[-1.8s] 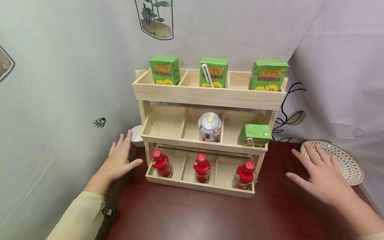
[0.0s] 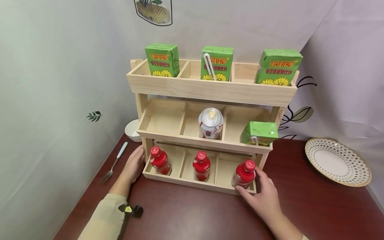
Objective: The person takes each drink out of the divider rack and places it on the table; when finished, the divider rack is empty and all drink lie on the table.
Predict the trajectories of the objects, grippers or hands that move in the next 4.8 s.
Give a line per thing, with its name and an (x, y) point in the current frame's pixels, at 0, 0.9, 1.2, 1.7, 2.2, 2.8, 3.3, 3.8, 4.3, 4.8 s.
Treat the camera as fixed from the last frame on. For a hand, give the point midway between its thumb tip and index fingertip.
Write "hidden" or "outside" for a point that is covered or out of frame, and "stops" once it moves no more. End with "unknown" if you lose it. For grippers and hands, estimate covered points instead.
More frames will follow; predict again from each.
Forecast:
small red bottle: (244, 174) (245, 176) (255, 176) (262, 172) (276, 167) (287, 162) (284, 162) (283, 157) (281, 151) (277, 143)
right hand: (244, 180) (243, 181) (254, 178) (261, 174) (278, 171) (289, 164) (285, 164) (280, 161) (277, 156) (270, 147)

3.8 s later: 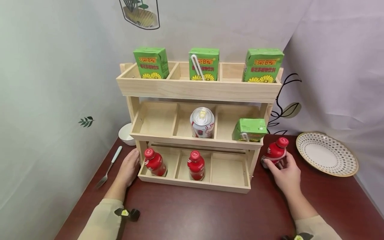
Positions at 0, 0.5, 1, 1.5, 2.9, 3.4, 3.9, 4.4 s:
small red bottle: (275, 153) (272, 147) (269, 139) hidden hidden hidden hidden hidden
right hand: (272, 157) (269, 152) (263, 144) (259, 140) (260, 141) (261, 156) unknown

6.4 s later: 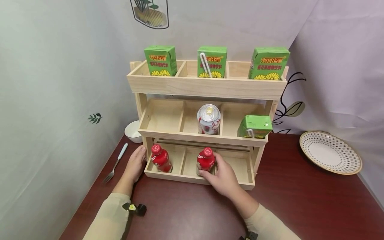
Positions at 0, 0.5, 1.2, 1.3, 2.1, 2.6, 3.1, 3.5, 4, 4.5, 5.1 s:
small red bottle: (206, 161) (213, 162) (239, 158) (248, 157) (286, 147) (290, 143) (287, 142) (286, 139) (282, 133) stops
right hand: (201, 165) (209, 166) (237, 165) (245, 164) (286, 151) (289, 144) (287, 144) (285, 142) (282, 139) stops

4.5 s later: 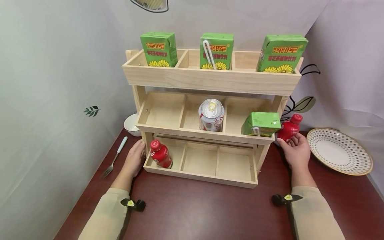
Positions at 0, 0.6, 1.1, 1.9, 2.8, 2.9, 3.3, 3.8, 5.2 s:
right hand: (287, 135) (288, 135) (290, 137) (286, 156) (257, 177) (255, 177) (234, 179) (202, 172) (155, 156)

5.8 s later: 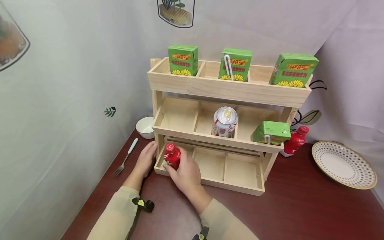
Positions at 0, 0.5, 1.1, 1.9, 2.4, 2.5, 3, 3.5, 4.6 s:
small red bottle: (172, 156) (180, 157) (193, 172) (238, 189) (272, 201) (279, 201) (294, 201) (306, 187) (287, 153)
right hand: (167, 157) (173, 157) (187, 171) (232, 189) (267, 201) (274, 201) (287, 202) (301, 188) (281, 153)

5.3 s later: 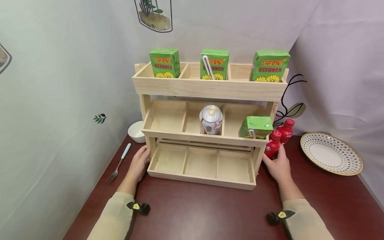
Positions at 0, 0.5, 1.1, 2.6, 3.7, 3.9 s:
right hand: (267, 147) (272, 147) (282, 148) (271, 120) (262, 127) (266, 125)

